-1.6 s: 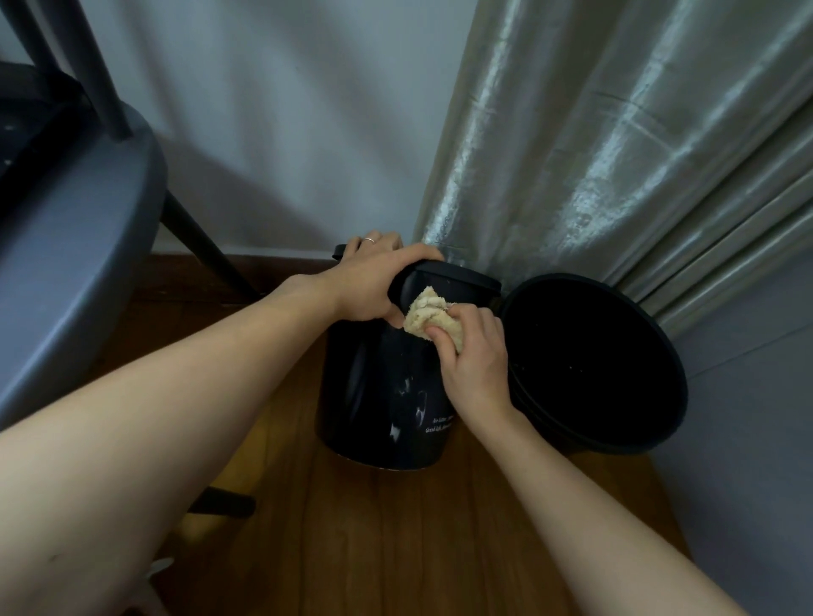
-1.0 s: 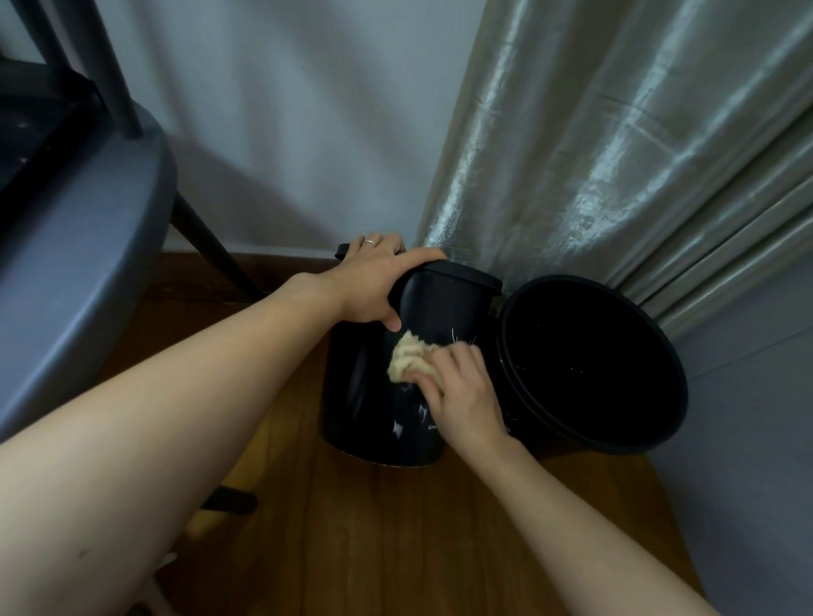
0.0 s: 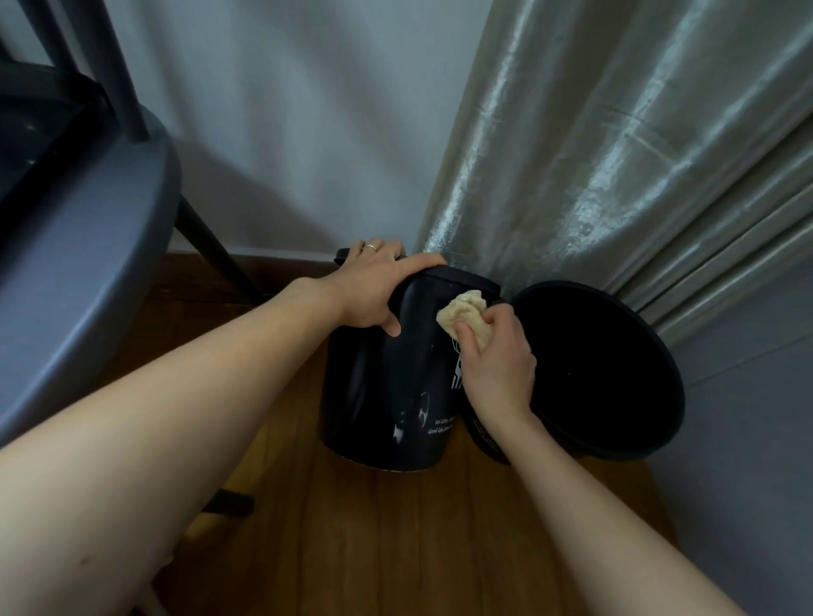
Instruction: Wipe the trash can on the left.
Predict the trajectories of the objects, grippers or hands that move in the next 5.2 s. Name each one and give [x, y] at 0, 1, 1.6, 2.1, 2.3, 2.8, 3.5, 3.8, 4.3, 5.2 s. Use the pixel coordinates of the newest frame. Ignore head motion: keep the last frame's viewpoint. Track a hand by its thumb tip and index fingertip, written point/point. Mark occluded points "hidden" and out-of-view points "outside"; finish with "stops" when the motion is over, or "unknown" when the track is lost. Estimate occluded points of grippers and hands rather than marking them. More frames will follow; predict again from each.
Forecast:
beige cloth: [466, 319] [433, 337] [434, 336] [425, 338] [421, 339] [418, 357] [428, 344] [412, 405] [404, 431] [403, 440]
right hand: [462, 320]/[480, 322] [454, 350]/[436, 317] [434, 333]/[459, 328] [418, 341]/[433, 330] [412, 336]/[440, 328] [413, 364]/[439, 354] [426, 347]/[447, 339] [412, 409]/[428, 401] [405, 435]/[419, 427] [401, 448]/[420, 439]

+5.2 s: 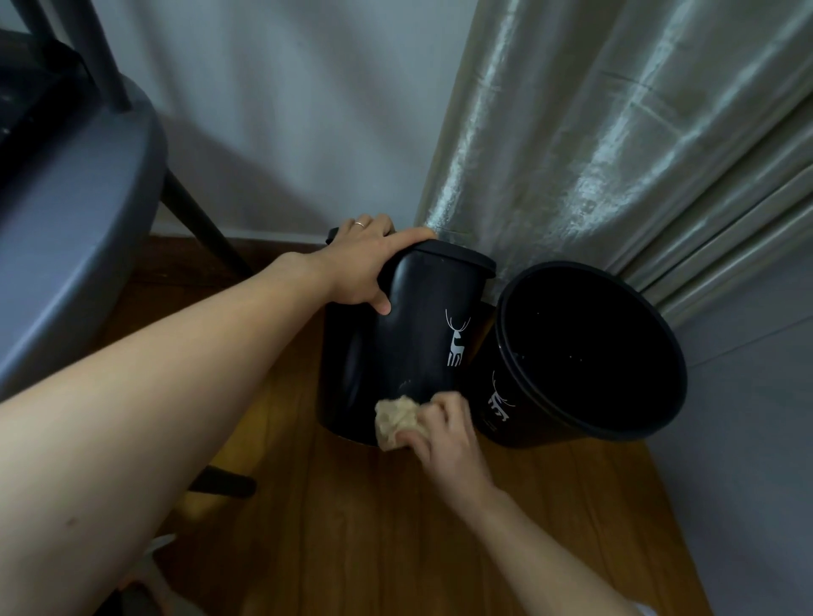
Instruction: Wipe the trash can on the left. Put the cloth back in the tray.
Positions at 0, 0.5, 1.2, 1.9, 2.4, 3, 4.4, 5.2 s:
beige cloth: [401, 422] [422, 370] [388, 427] [403, 379] [403, 385] [383, 438] [457, 309] [505, 200]
left hand: [389, 308]/[430, 227] [390, 308]/[430, 227] [388, 306]/[429, 227] [389, 307]/[428, 226] [389, 307]/[430, 227] [389, 309]/[429, 228] [389, 395]/[389, 379] [461, 240]/[476, 177]
right hand: [400, 429]/[419, 421] [416, 380]/[440, 376] [392, 435]/[405, 428] [401, 391]/[419, 383] [400, 399]/[419, 386] [391, 459]/[400, 437] [446, 320]/[480, 323] [497, 202]/[541, 222]

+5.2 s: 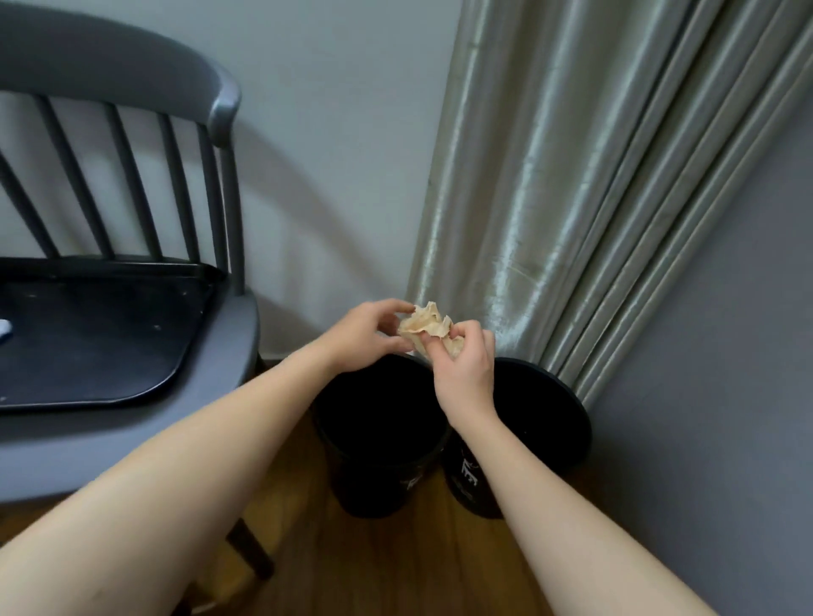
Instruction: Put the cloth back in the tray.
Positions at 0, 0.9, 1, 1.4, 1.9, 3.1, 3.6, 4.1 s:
beige cloth: [429, 328] [453, 333] [446, 337] [420, 317] [396, 327] [167, 302] outside outside
left hand: [412, 347]/[417, 317] [429, 309]/[426, 303] [424, 302]/[415, 298] [384, 272]/[372, 266] [367, 318]/[385, 286] [118, 326]/[158, 238] outside outside
right hand: [423, 330]/[445, 336] [443, 315]/[459, 310] [444, 311]/[462, 312] [447, 301]/[475, 280] [427, 294]/[425, 287] [197, 318]/[209, 261] [8, 268]/[45, 206] outside

